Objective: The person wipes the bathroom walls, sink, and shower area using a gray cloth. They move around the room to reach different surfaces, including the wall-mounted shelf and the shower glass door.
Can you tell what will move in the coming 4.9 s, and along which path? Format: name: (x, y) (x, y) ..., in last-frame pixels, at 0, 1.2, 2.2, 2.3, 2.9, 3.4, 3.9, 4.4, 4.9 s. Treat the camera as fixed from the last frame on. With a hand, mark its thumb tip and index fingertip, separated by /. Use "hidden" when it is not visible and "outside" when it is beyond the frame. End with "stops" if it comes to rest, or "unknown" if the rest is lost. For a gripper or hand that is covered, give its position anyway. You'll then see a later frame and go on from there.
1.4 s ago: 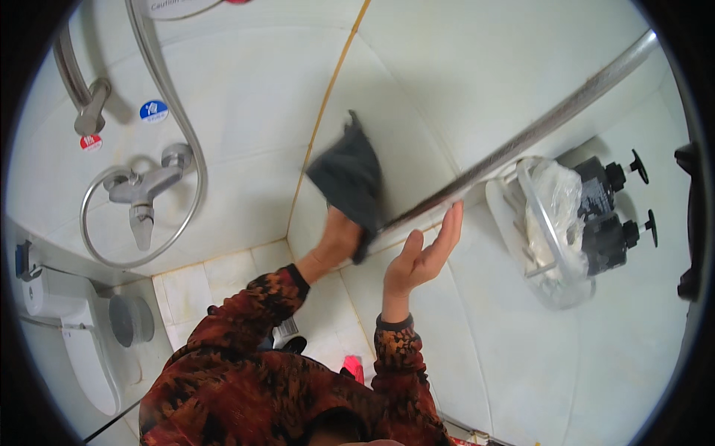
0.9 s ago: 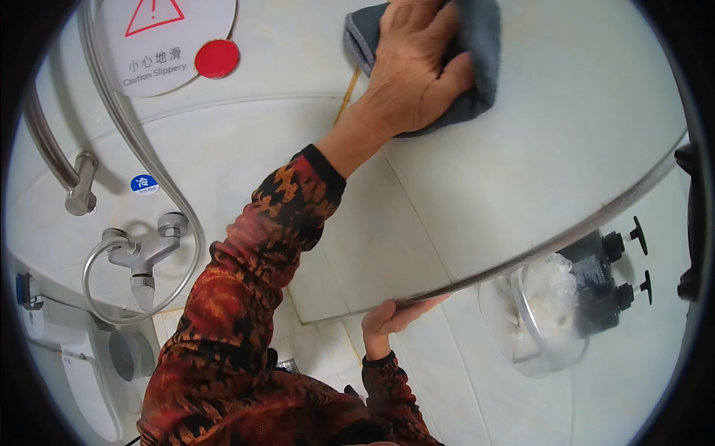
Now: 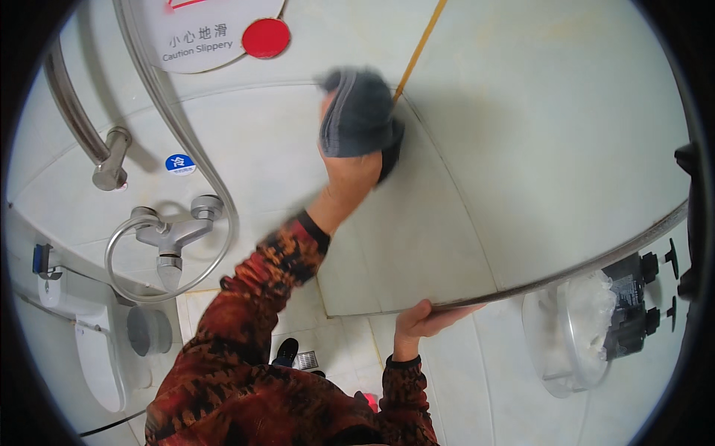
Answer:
gray cleaning cloth: (361, 117) (408, 181) (489, 173) (430, 209) (425, 339) (428, 274) (406, 290) (400, 289) (422, 278)
left hand: (371, 127)/(372, 108) (423, 219)/(429, 201) (499, 223)/(521, 194) (449, 251)/(467, 229) (425, 340)/(442, 323) (468, 279)/(473, 200) (471, 288)/(464, 196) (470, 294)/(468, 197) (475, 296)/(468, 195)
right hand: (428, 301)/(487, 303) (413, 298)/(467, 298) (404, 283)/(449, 282) (404, 282)/(449, 277) (424, 341)/(434, 324) (429, 251)/(447, 242) (426, 286)/(426, 281) (426, 282)/(429, 278) (408, 280)/(441, 268)

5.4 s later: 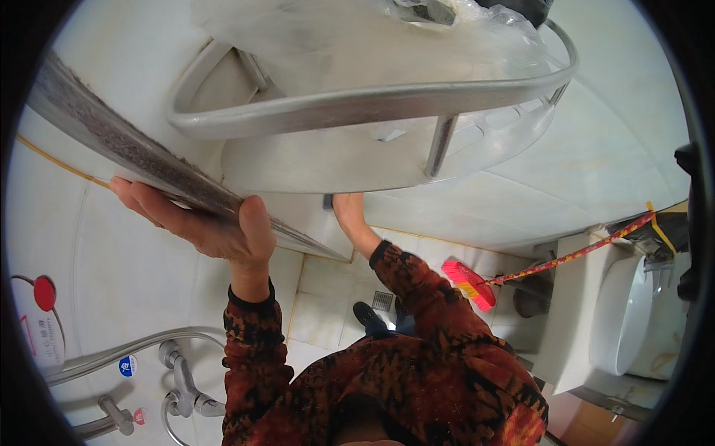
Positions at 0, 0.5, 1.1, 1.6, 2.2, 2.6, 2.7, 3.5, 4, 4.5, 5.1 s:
gray cleaning cloth: (328, 202) (338, 200) (329, 214) (384, 187) (430, 164) (448, 155) (447, 175) (491, 185) (578, 135) (451, 225) (367, 244)
black pump bottle: (523, 9) (523, 9) (523, 9) (523, 9) (523, 9) (523, 9) (523, 9) (523, 9) (523, 9) (523, 9) outside
left hand: (252, 199)/(122, 193) (265, 198)/(134, 186) (264, 202)/(136, 187) (250, 206)/(132, 193) (238, 205)/(123, 192) (229, 198)/(123, 186) (223, 194)/(123, 184) (214, 193)/(139, 193) (216, 195)/(145, 195) (459, 246)/(442, 204) (352, 239)/(345, 219)
right hand: (334, 175)/(333, 173) (341, 176)/(345, 172) (309, 222)/(316, 194) (367, 121)/(368, 116) (434, 152)/(430, 157) (450, 144)/(458, 166) (447, 162)/(451, 178) (494, 173)/(500, 192) (590, 126)/(582, 131) (450, 235)/(447, 228) outside

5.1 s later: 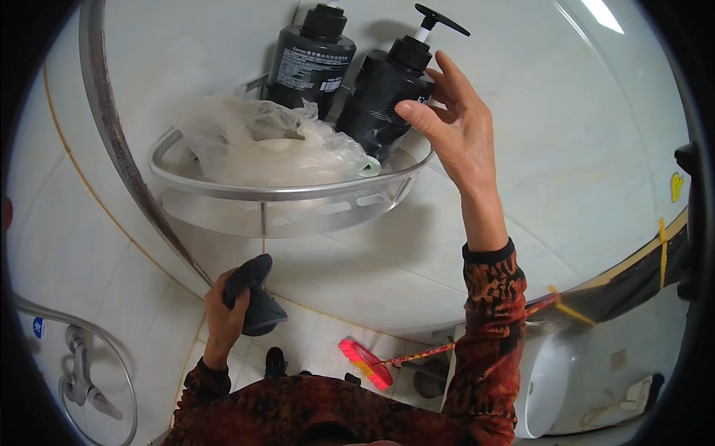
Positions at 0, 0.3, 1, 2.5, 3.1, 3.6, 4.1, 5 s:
gray cleaning cloth: (255, 295) (259, 306) (271, 314) (281, 317) (280, 321) (282, 320) (320, 281) (412, 184)
black pump bottle: (385, 98) (383, 99) (394, 106) (402, 107) (391, 109) stops
left hand: (243, 288)/(241, 270) (252, 298)/(250, 281) (267, 306)/(263, 290) (277, 309)/(274, 296) (276, 312)/(273, 301) (278, 310)/(274, 300) (283, 220)/(276, 213) (364, 210)/(368, 192)
right hand: (400, 104)/(443, 56) (383, 97)/(434, 47) (419, 92)/(455, 57) (435, 101)/(475, 60) (395, 104)/(457, 57) (386, 102)/(451, 61) (464, 180)/(484, 160) (391, 198)/(400, 190)

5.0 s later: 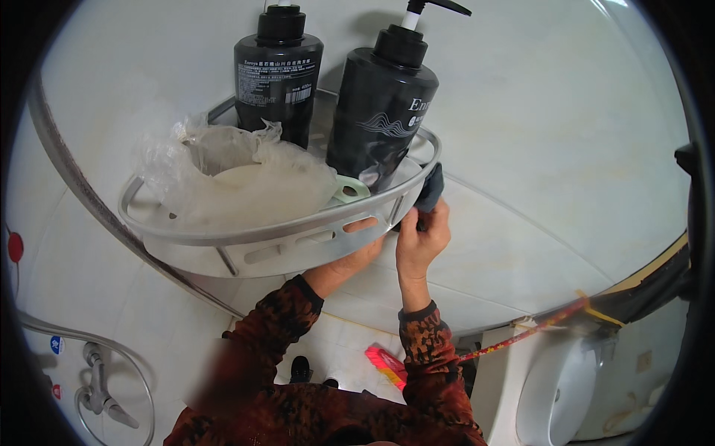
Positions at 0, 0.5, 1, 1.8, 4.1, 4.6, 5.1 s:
gray cleaning cloth: (429, 191) (377, 259) (410, 236) (530, 166) (432, 372) (405, 415) outside
left hand: (379, 221)/(382, 202) (359, 254)/(361, 247) (376, 214)/(382, 210) (445, 220)/(454, 202) (442, 194)/(434, 166) (465, 357)/(467, 355) (480, 427)/(481, 426)
right hand: (406, 208)/(416, 198) (396, 269)/(402, 258) (407, 250)/(422, 234) (537, 158)/(580, 137) (444, 374)/(440, 364) (413, 422)/(411, 413) outside

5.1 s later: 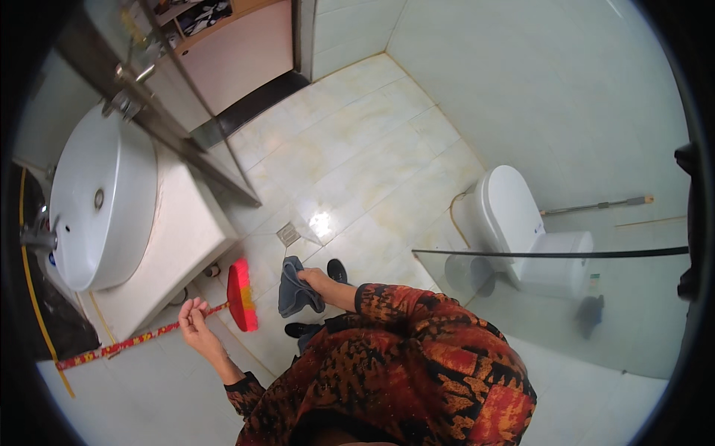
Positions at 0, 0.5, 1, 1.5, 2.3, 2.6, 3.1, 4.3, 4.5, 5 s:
gray cleaning cloth: (297, 289) (316, 251) (363, 249) (562, 280) (539, 285) (585, 320) (584, 322) (576, 425) (536, 436) (545, 437)
left hand: (191, 309)/(189, 300) (218, 239)/(220, 233) (309, 185)/(312, 185) (541, 189)/(539, 192) (604, 239)/(596, 258) (602, 237)/(594, 253) (594, 213)/(585, 220) (581, 321)/(585, 321) (589, 370)/(597, 372) (581, 418)/(594, 421)
right hand: (297, 275)/(291, 281) (318, 237)/(311, 241) (373, 239)/(365, 237) (555, 285)/(571, 283) (541, 286)/(553, 297) (577, 320)/(588, 330) (580, 320)/(591, 321) (571, 430)/(582, 430) (531, 433)/(540, 437) (540, 440)/outside

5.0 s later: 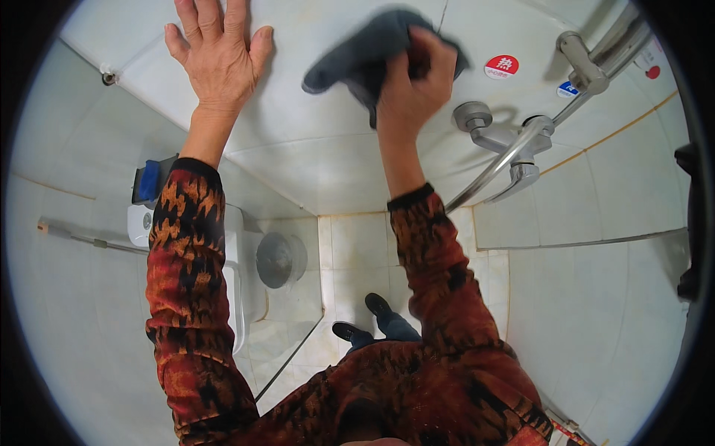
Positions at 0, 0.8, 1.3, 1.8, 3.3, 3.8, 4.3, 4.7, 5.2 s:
gray cleaning cloth: (378, 61) (263, 144) (288, 145) (316, 36) (301, 103) (287, 181) (386, 186) (267, 55) (246, 8)
left hand: (271, 23)/outside (256, 20)/outside (253, 23)/outside (262, 32)/outside (246, 27)/outside (238, 25)/outside unknown
right hand: (389, 62)/(406, 48) (289, 118)/(290, 114) (283, 155)/(278, 148) (345, 14)/outside (282, 139)/(272, 122) (296, 197)/(282, 188) (393, 171)/(399, 176) (281, 11)/(296, 5) (142, 60)/(145, 59)

